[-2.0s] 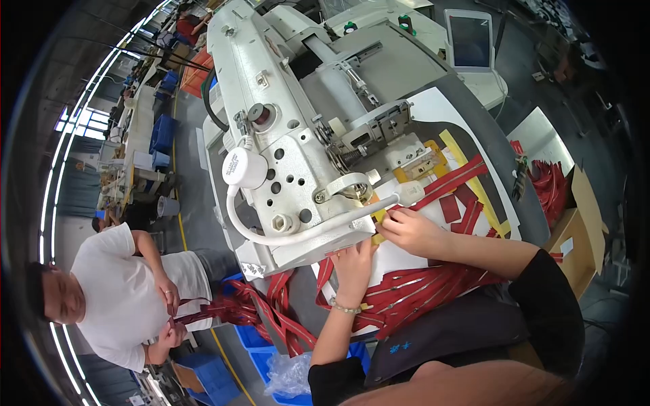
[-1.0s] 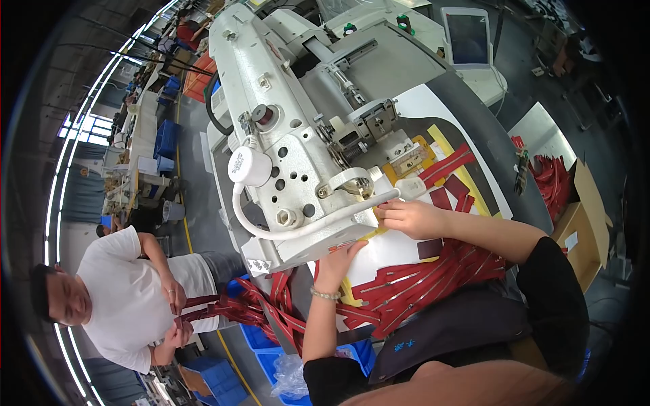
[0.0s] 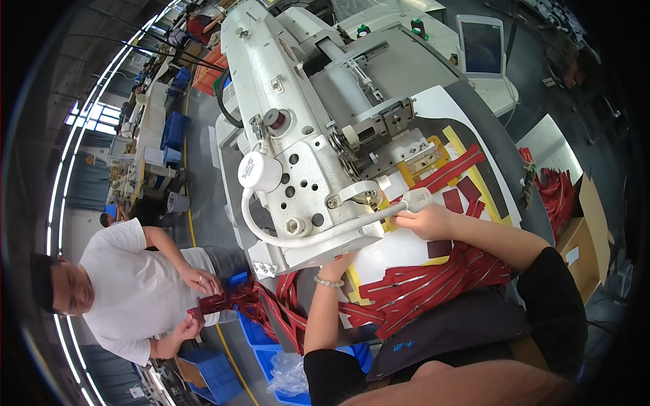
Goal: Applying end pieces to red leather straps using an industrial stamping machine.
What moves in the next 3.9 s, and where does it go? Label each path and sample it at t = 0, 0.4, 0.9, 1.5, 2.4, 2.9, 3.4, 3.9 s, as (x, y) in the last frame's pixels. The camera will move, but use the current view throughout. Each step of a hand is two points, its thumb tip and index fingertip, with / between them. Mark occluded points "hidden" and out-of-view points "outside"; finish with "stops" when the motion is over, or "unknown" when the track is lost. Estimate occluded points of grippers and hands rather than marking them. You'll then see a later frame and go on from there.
red zipper strap: (447, 174) (448, 181) (449, 178) (452, 179) (447, 187) (446, 190) (463, 199) (469, 211)
left hand: (368, 245)/(359, 229) (381, 247)/(362, 235) (383, 246)/(362, 230) (386, 247)/(364, 230) (389, 241)/(376, 230) (390, 241)/(376, 223) (391, 244)/(378, 227) (391, 244)/(386, 231)
right hand: (409, 225)/(403, 224) (410, 233)/(403, 227) (391, 194)/(386, 178) (403, 212)/(403, 195) (390, 228)/(389, 216) (395, 220)/(401, 215) (412, 240)/(423, 239) (417, 249)/(427, 246)

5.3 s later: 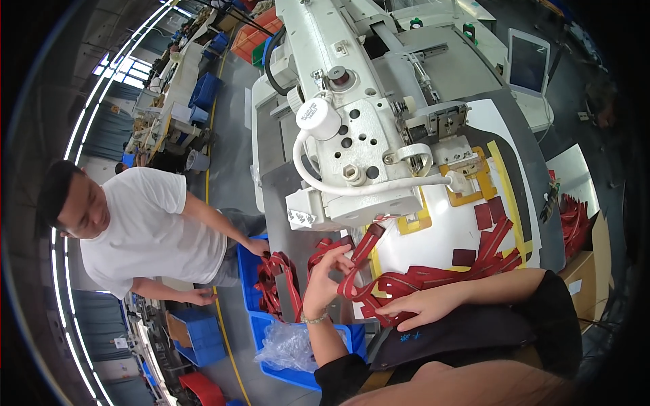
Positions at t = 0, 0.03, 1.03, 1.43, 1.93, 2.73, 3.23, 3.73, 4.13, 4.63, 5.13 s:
dark red leather end piece: (463, 257) (463, 257) (463, 257) (461, 257) (441, 253) (426, 247) (421, 239) stops
left hand: (361, 278)/(346, 249) (362, 283)/(352, 251) (300, 272)/(286, 264) (408, 258)/(407, 244) (437, 262)/(440, 250) (420, 255)/(421, 246) (417, 240)/(413, 243) (417, 241)/(413, 245) (417, 242)/(412, 245) (420, 240)/(419, 245) (419, 238)/(412, 250)
right hand: (399, 328)/(377, 308) (401, 328)/(380, 311) (457, 255)/(448, 242) (466, 267)/(466, 249) (451, 258)/(451, 248) (432, 238)/(431, 243) (427, 246)/(425, 240) stops

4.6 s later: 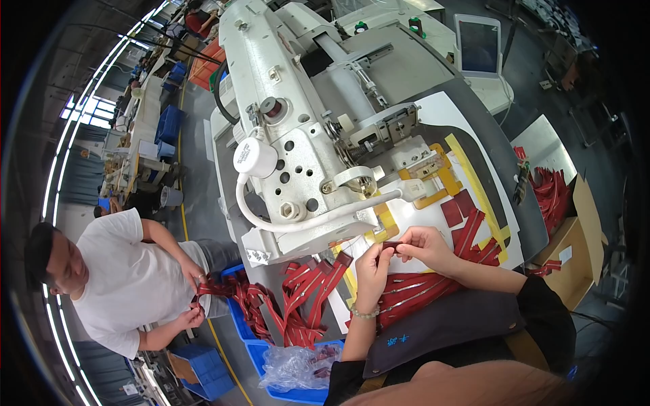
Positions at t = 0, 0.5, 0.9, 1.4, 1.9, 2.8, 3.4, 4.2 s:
dark red leather end piece: (391, 246) (390, 246) (391, 246) (394, 256) (391, 248) (392, 254) (380, 226) (379, 229)
left hand: (391, 247)/(391, 252) (390, 246)/(385, 258) (390, 247)/(384, 260) (394, 256)/(389, 262) (398, 252)/(395, 263) (389, 252)/(386, 259) (361, 251)/(355, 238) (378, 246)/(372, 227)
right hand: (399, 249)/(399, 249) (398, 249)/(397, 248) (398, 250)/(399, 249) (399, 258)/(402, 257) (399, 249)/(403, 253) (399, 257)/(403, 258) (382, 226)/(388, 229) (378, 225)/(384, 227)

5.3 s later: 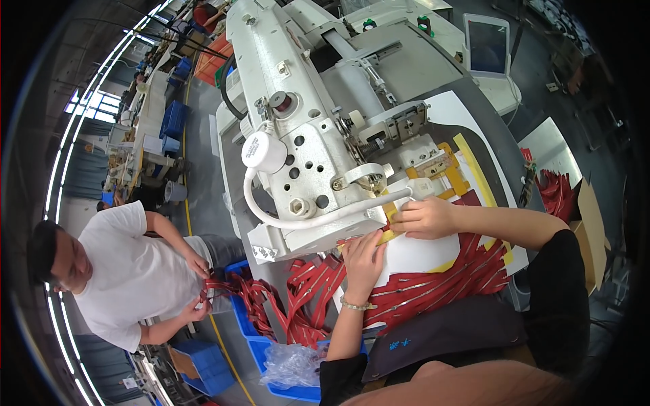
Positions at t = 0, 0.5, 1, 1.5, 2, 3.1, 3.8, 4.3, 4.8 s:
left hand: (384, 246)/(378, 231) (386, 228)/(381, 236) (383, 227)/(381, 235) (383, 228)/(381, 233) (376, 235)/(373, 238) (370, 235)/(369, 236) (380, 245)/(376, 249) (426, 308)/(426, 277) (429, 297)/(437, 264)
right hand: (410, 234)/(395, 229) (407, 230)/(405, 226) (407, 231)/(398, 225) (409, 232)/(395, 230) (405, 233)/(401, 230) (405, 236)/(390, 231) (404, 234)/(400, 230) (415, 241)/(402, 226) (467, 287)/(448, 268)

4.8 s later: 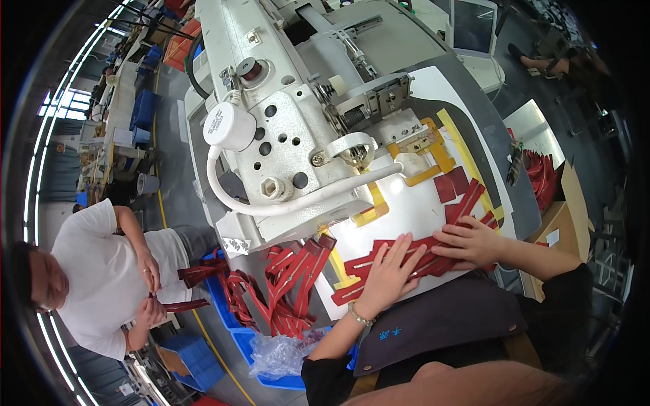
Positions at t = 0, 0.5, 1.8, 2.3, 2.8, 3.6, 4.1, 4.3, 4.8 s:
red zipper strap: (411, 247) (406, 241) (403, 239) (417, 229) (416, 206) (424, 189) (421, 176) (421, 173) (423, 171)
left hand: (415, 279)/(423, 245) (395, 280)/(385, 257) (382, 260)/(377, 256) (378, 257)/(377, 253) (367, 240)/(365, 239) (389, 226)/(387, 209) (406, 229)/(391, 203) (408, 226)/(392, 200) (411, 225)/(394, 198)
right hand: (454, 267)/(435, 249) (447, 258)/(435, 239) (431, 247)/(424, 239) (452, 206)/(455, 207) (472, 166)/(472, 166) (473, 148)/(470, 146) (474, 140)/(468, 138) (471, 137)/(465, 134) (469, 137)/(464, 133)

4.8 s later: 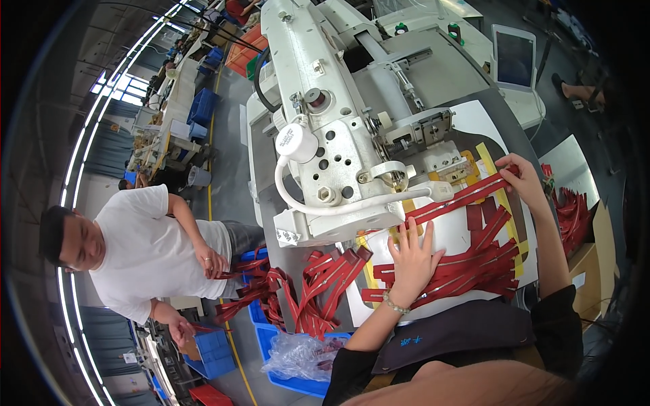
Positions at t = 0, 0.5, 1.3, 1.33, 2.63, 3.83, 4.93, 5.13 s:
red zipper strap: (459, 200) (454, 202) (448, 205) (447, 204) (454, 204) (471, 194) (474, 197) (474, 198)
left hand: (442, 249)/(429, 222) (442, 251)/(429, 223) (439, 253)/(432, 231) (439, 252)/(434, 232) (441, 259)/(442, 251) (431, 259)/(424, 237) stops
right hand: (503, 171)/(499, 166) (502, 171)/(500, 157) (456, 200)/(452, 185) (457, 198)/(453, 184) (441, 195)/(434, 179) (439, 220)/(429, 214) (447, 220)/(433, 212) (447, 220)/(433, 212)

